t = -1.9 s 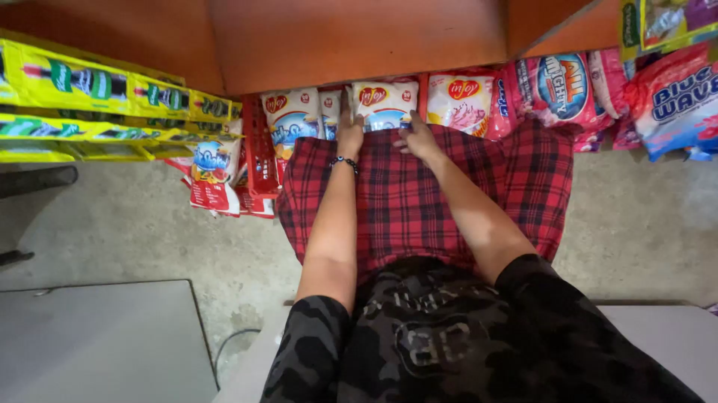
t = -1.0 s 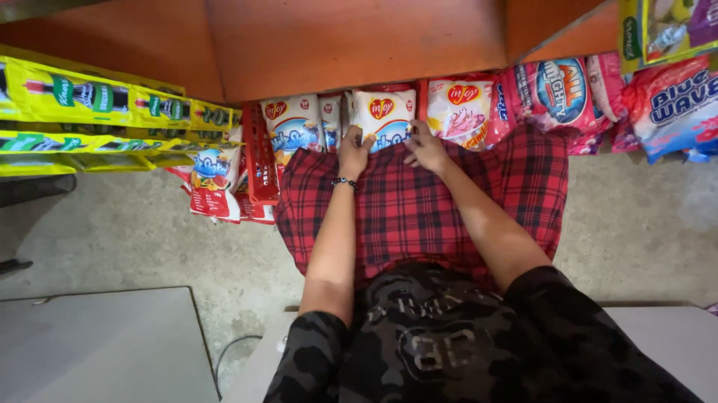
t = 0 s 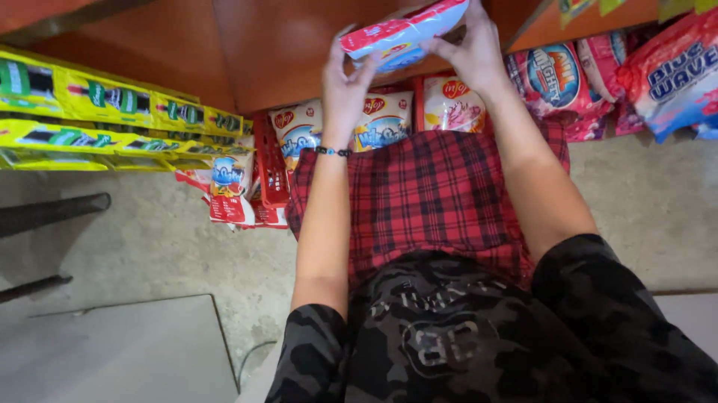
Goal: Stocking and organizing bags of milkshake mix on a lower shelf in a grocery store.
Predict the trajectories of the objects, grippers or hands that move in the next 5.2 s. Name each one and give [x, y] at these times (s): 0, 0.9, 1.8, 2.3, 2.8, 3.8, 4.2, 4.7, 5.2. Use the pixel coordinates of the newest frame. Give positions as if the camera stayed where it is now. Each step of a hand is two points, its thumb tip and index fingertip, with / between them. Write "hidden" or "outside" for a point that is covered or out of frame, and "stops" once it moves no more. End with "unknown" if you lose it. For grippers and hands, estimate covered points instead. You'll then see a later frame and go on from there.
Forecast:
white and red inJoy milkshake mix bag: [402, 41] [398, 40] [403, 33] [404, 34] [407, 40] [388, 112] [426, 28] outside outside
left hand: [380, 56]/[357, 21] [376, 28]/[363, 14] [401, 45]/[368, 22] [401, 47]/[370, 23] [382, 45]/[367, 35] [342, 104]/[337, 89] [387, 164]/[371, 101] [353, 69]/[370, 43] [415, 60]/outside
right hand: [426, 41]/[444, 9] [416, 14]/[427, 1] [422, 21]/outside [423, 22]/[429, 7] [422, 51]/[412, 21] [420, 175]/[427, 129] [475, 120]/[470, 73] [465, 97]/outside outside

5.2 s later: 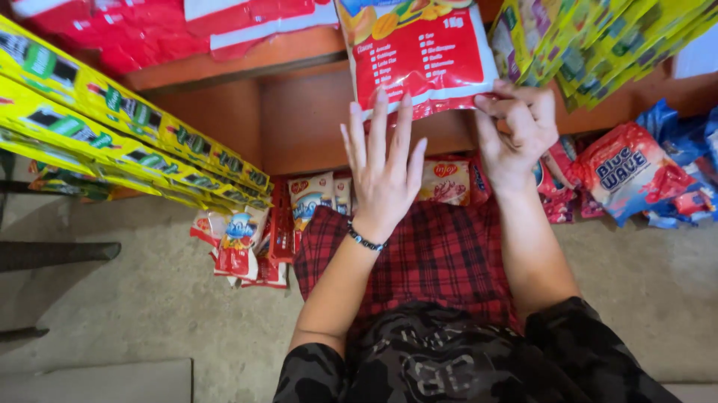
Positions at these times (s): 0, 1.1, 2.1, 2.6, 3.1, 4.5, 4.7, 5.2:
white and red inJoy milkshake mix bag: [413, 31] outside outside hidden hidden hidden hidden hidden
left hand: [425, 146]/[405, 102] [423, 66]/outside [409, 30]/outside unknown
right hand: [476, 102]/[488, 104] [442, 31]/outside outside unknown

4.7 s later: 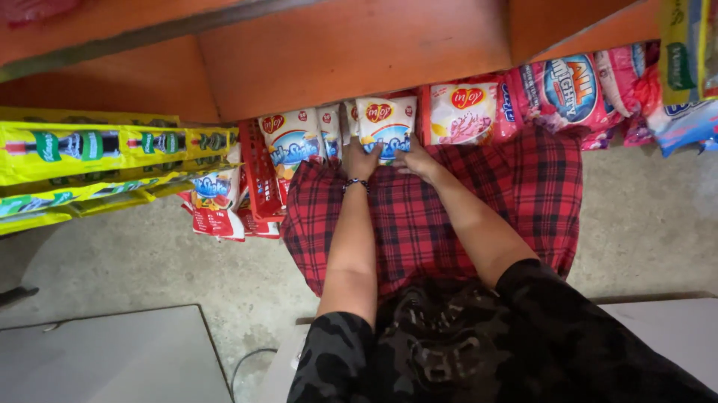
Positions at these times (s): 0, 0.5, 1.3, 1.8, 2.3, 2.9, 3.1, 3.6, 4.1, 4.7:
white and red inJoy milkshake mix bag: [387, 133] [390, 137] [391, 135] [388, 124] [418, 206] [405, 149] [414, 141] [405, 89] [402, 75] [404, 81]
left hand: [383, 145]/[364, 141] [387, 151]/[372, 144] [381, 149]/[375, 138] [375, 134]/[363, 108] [400, 156]/[391, 130] [371, 141]/[384, 134] [396, 187]/[400, 175] [392, 142]/[386, 133] [398, 127]/[401, 127] [386, 138]/[388, 135]
right hand: [394, 151]/[401, 135] [416, 114]/[412, 80] [406, 128]/[388, 107] [408, 128]/[437, 62] [440, 137]/[440, 101] [438, 164]/[432, 151] [442, 153]/[438, 143] [436, 131]/[428, 136] [431, 124]/[421, 128] [445, 122]/[429, 126]

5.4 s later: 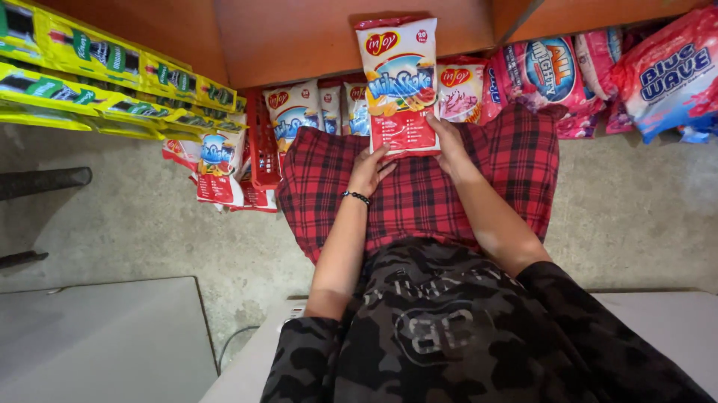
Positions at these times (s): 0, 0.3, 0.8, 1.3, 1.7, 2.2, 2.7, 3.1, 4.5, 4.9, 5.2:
white and red inJoy milkshake mix bag: [401, 88] [400, 91] [392, 124] [400, 131] [385, 122] outside outside outside hidden hidden hidden
left hand: [386, 146]/[387, 144] [375, 138]/[386, 142] [361, 120]/[383, 119] [347, 124]/[366, 114] [317, 121]/[344, 103] [361, 144]/[327, 70] outside outside outside [355, 105]/[352, 94] [359, 125]/[351, 119]
right hand: [430, 115]/[421, 114] [430, 117]/[423, 116] [436, 158]/[432, 145] [442, 138]/[440, 120] [443, 205]/[450, 143] [489, 108]/[509, 7] outside outside unknown

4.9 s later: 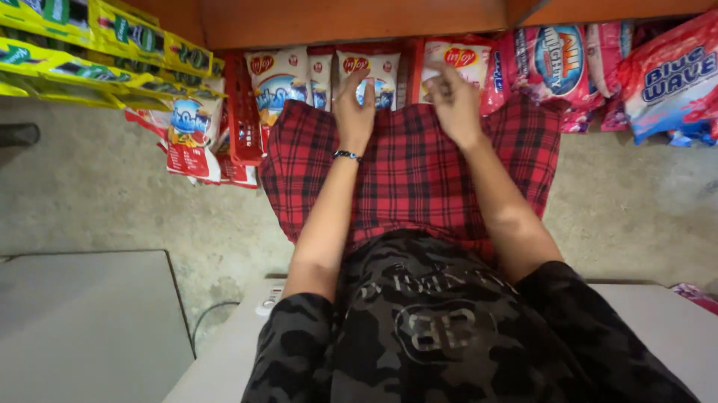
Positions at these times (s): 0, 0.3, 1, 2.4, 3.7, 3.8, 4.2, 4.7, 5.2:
white and red inJoy milkshake mix bag: [372, 85] [372, 85] [370, 108] [372, 90] [384, 114] [385, 117] [429, 158] [454, 196] [441, 204]
left hand: [369, 83]/[366, 70] [366, 104]/[358, 97] [356, 121]/[343, 116] [344, 99]/[341, 94] [355, 170]/[349, 141] [339, 143]/[343, 126] [375, 141]/[358, 114] [399, 152]/[388, 129] [378, 152]/[388, 141]
right hand: [429, 81]/[427, 67] [402, 110]/[398, 98] [388, 135]/[385, 124] [406, 110]/[403, 96] [413, 114]/[405, 107] [414, 125]/[409, 108] [458, 108]/[442, 113] [450, 138]/[455, 116] [446, 155]/[456, 132]

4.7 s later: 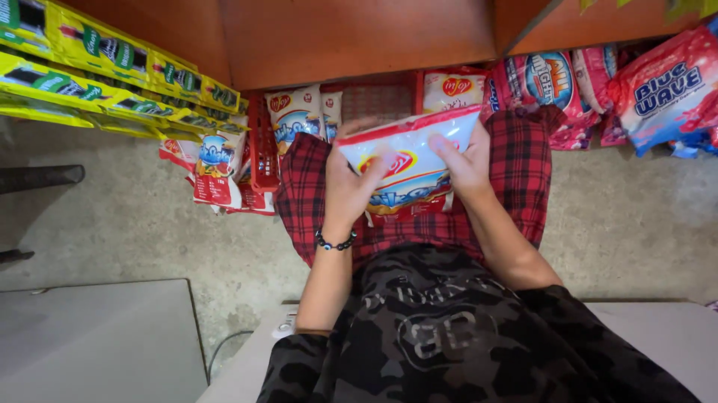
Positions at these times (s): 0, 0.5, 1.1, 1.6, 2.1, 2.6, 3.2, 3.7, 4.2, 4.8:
white and red inJoy milkshake mix bag: [408, 166] [406, 167] [363, 151] [369, 138] [386, 155] [441, 5] hidden hidden hidden hidden
left hand: [383, 151]/[372, 131] [362, 151]/[373, 142] [256, 125]/[300, 105] [309, 133]/[338, 120] [324, 151]/[340, 131] [396, 178]/[357, 66] outside outside unknown
right hand: [433, 137]/[437, 116] [428, 152]/[438, 131] [418, 194]/[416, 139] [420, 177]/[417, 156] [433, 180]/[425, 139] [466, 168]/[468, 120] outside outside unknown

